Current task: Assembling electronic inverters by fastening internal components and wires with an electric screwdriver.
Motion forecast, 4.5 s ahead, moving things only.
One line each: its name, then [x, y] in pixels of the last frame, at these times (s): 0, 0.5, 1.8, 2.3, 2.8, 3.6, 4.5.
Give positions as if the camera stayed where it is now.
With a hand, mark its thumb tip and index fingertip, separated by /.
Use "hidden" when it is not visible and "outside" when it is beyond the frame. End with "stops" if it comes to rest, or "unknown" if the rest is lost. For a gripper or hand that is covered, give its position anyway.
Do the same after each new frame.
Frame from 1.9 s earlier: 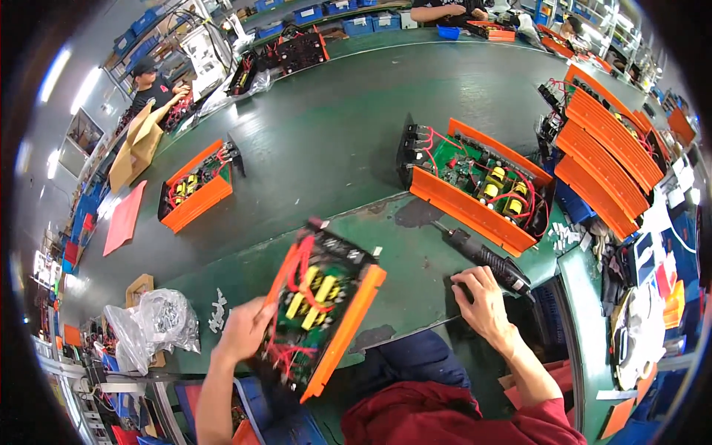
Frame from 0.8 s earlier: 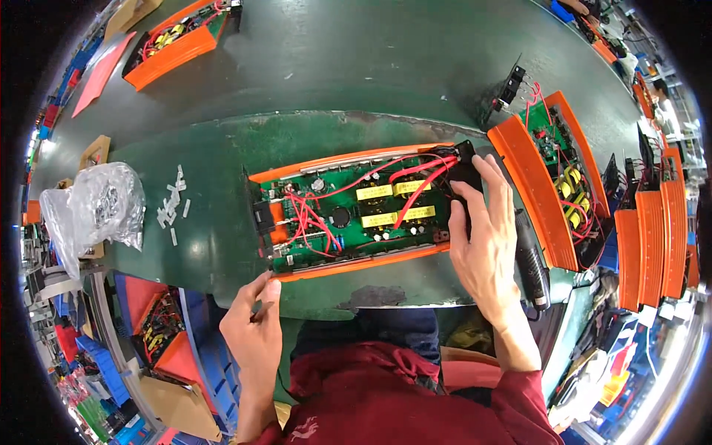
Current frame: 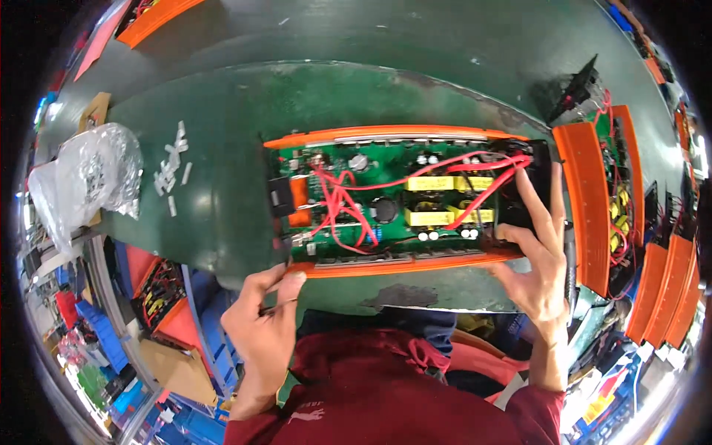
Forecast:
metal tweezers: [270, 298] [314, 332] [160, 228] [184, 197] [222, 211] [355, 255] [413, 255]
left hand: [293, 279]/[279, 270] [302, 276]/[313, 258] [166, 217]/[159, 204] [182, 140]/[175, 129] [184, 181]/[185, 171] [335, 242]/[348, 236] [422, 275]/[418, 245]
right hand: [481, 262]/[502, 236] [493, 267]/[519, 237] [529, 283]/[544, 267] [526, 295]/[540, 279] [448, 309]/[463, 300] [440, 292]/[442, 273] [467, 281]/[470, 267]

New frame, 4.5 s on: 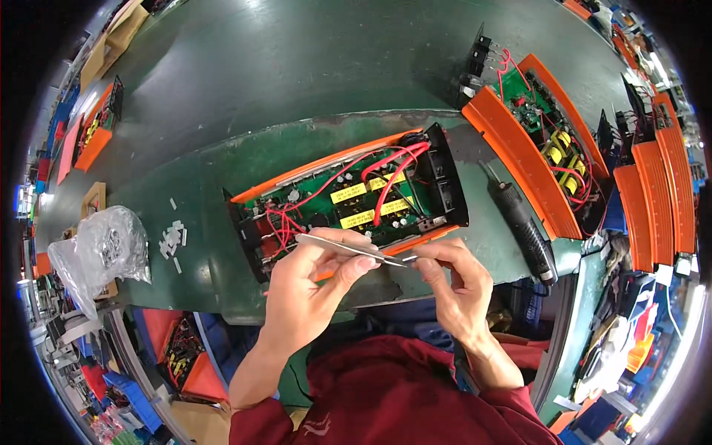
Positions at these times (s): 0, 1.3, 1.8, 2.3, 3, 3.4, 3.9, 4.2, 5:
open orange inverter with yellow-labelled transformers: [347, 202] [347, 202] [347, 202] [347, 202] [347, 202] [347, 202] [347, 202] [347, 202] [362, 204]
black electric screwdriver: [521, 228] [436, 332] [406, 331] [409, 333] [419, 333] [423, 338] [428, 333] [432, 328] [431, 321]
metal tweezers: [350, 249] [337, 268] [336, 268] [337, 270] [343, 266] [432, 242] [388, 277] [357, 300] [276, 323]
small silver metal clamp bar: [409, 259] [371, 242] [373, 241] [372, 241] [373, 242] hidden hidden hidden hidden
left hand: [362, 263]/[354, 241] [348, 265]/[344, 257] [351, 264]/[344, 253] [350, 265]/[344, 256] [355, 263]/[350, 256] [420, 260]/[410, 248] [381, 242]/[380, 236] [370, 295]/[345, 289] [289, 300]/[279, 292]
right hand: [417, 263]/[415, 250] [419, 373]/[433, 353] [434, 348]/[407, 343] [441, 341]/[401, 351] [456, 337]/[399, 357] [421, 363]/[408, 351] [421, 359]/[414, 348] [425, 358]/[422, 349] [422, 358]/[424, 348]

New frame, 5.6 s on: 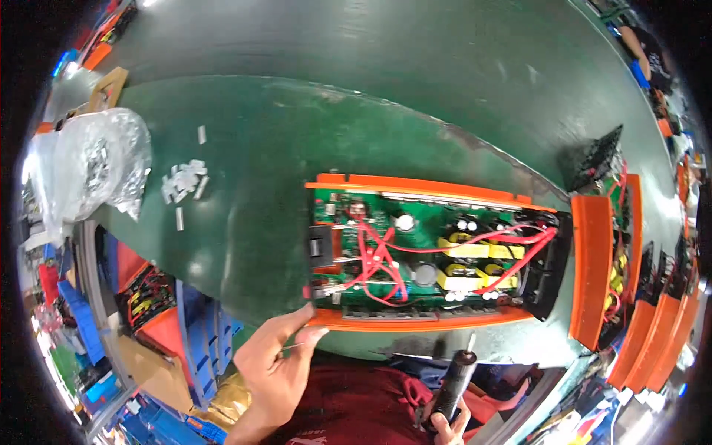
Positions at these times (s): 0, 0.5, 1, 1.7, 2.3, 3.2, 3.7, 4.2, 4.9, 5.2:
open orange inverter with yellow-labelled transformers: [434, 254] [441, 254] [434, 261] [408, 241] [435, 215] [422, 219] [445, 247] stops
black electric screwdriver: [453, 387] [571, 287] [571, 287] [571, 287] [551, 288] [422, 364] [417, 373] [419, 375] [519, 348] [545, 315]
metal tweezers: [287, 349] [294, 348] hidden hidden hidden hidden [422, 337] [433, 342] [187, 205] [229, 164]
left hand: [313, 330]/[303, 315] [318, 329]/[311, 318] [315, 331]/[301, 328] [295, 311]/[295, 307] [302, 297]/[291, 276] [290, 290]/[288, 284] [413, 330]/[436, 308] [409, 326]/[436, 302] [189, 200]/[186, 195] [222, 117]/[215, 116]
right hand: [430, 414]/[436, 396] [541, 328]/[558, 305] [509, 305]/[525, 278] [510, 315]/[539, 301] [532, 311]/[567, 306] [400, 397]/[417, 380] [434, 401]/[417, 380] [443, 395]/[407, 383] [515, 374]/[494, 365] [536, 344]/[549, 327]

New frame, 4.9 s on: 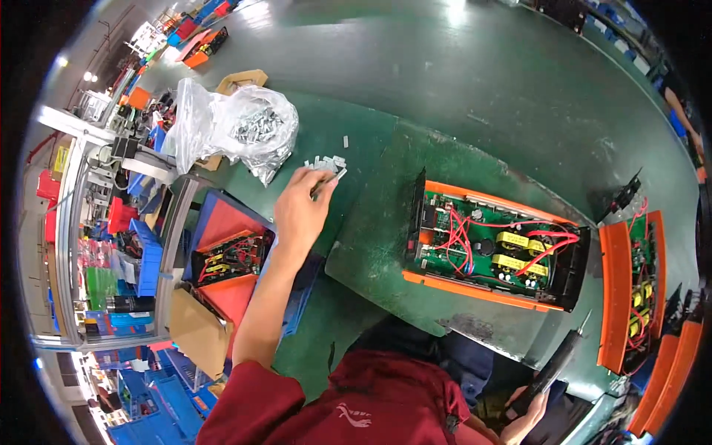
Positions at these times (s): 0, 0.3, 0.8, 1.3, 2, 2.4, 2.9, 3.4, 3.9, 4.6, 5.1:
black electric screwdriver: [553, 367] [578, 336] [579, 325] [579, 325] [579, 325] [579, 325] [536, 368] [479, 376] [480, 375] [484, 382] [476, 389]
metal tweezers: [325, 185] [356, 171] [394, 211] [459, 286] [504, 291] [491, 287] [499, 290] [501, 293] [499, 294] [499, 301] hidden
small silver metal clamp bar: hidden hidden hidden hidden [529, 324] [526, 312] [527, 290] [530, 292] [529, 291] [529, 294] hidden
left hand: [328, 181]/[326, 178] [359, 136]/[351, 134] [431, 240]/[427, 236] [472, 254]/[479, 266] [504, 300]/[509, 285] [497, 297]/[497, 285] [504, 296]/[511, 285] [506, 296]/[514, 285] [505, 298]/[513, 286] [501, 298]/[515, 292] [519, 333]/[530, 325]
right hand: [547, 389]/[529, 382] [568, 358]/[581, 348] [483, 323]/[493, 301] [500, 324]/[503, 311] [527, 330]/[530, 315] [539, 337]/[552, 322] [506, 398]/[526, 384] [484, 403]/[476, 387] [498, 399]/[464, 387] [509, 400]/[454, 391] [472, 403]/[459, 392]

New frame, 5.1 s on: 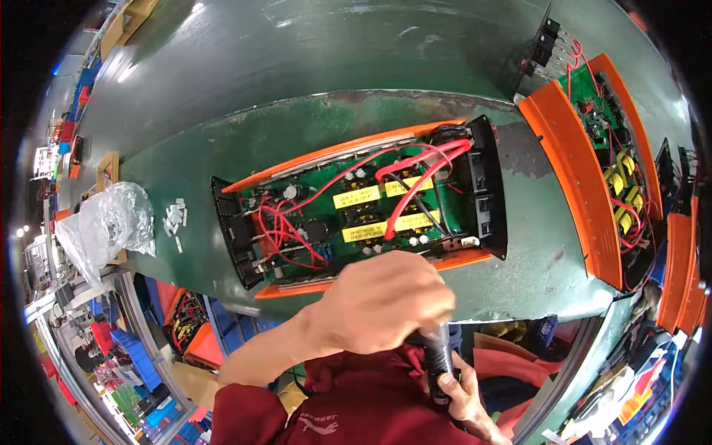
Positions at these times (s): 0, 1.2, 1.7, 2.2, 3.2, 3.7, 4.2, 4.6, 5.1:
black electric screwdriver: [437, 356] [435, 351] [441, 346] [435, 343] [433, 345] [437, 345] [429, 354] [463, 347] [480, 313]
metal tweezers: hidden [412, 304] [409, 320] [415, 317] [409, 310] [412, 310] [415, 319] [323, 318] [242, 297]
left hand: [430, 309]/[440, 297] [385, 290]/[391, 258] [374, 298]/[403, 264] [386, 285]/[404, 258] [377, 286]/[401, 260] [380, 290]/[398, 251] [384, 291]/[392, 258] [315, 295]/[318, 279] [266, 273]/[252, 271]
right hand: [435, 377]/[423, 361] [468, 370]/[424, 368] [418, 383]/[441, 354] [422, 375]/[450, 344] [414, 383]/[437, 349] [439, 374]/[431, 354] [455, 360]/[405, 363] [483, 358]/[447, 364] [498, 339]/[477, 327]

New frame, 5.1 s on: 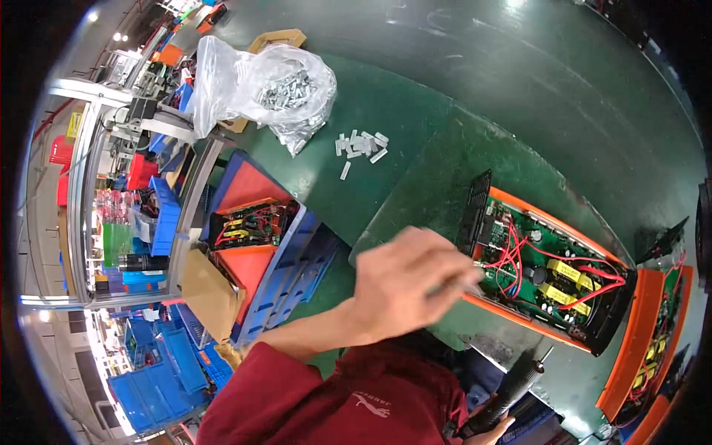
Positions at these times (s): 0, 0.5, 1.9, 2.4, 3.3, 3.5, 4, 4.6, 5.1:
black electric screwdriver: [507, 392] [505, 390] [441, 368] [435, 376] [460, 386] [468, 384] [467, 378] [466, 376] [466, 370]
metal tweezers: [456, 284] [422, 218] stops
left hand: [469, 274]/[466, 266] [344, 177]/[338, 164] [465, 288]/[478, 283] [454, 294]/[475, 287] [441, 195]/[457, 190] [325, 146]/[326, 134] [360, 160]/[358, 151] [368, 162]/[372, 146] [417, 225]/[428, 210]
right hand: [509, 418]/[496, 400] [510, 417]/[501, 398] [455, 395]/[427, 380] [457, 398]/[416, 381] [467, 405]/[440, 402] [476, 404]/[451, 399] [474, 401]/[451, 394] [474, 406]/[461, 383] [475, 403]/[461, 379]

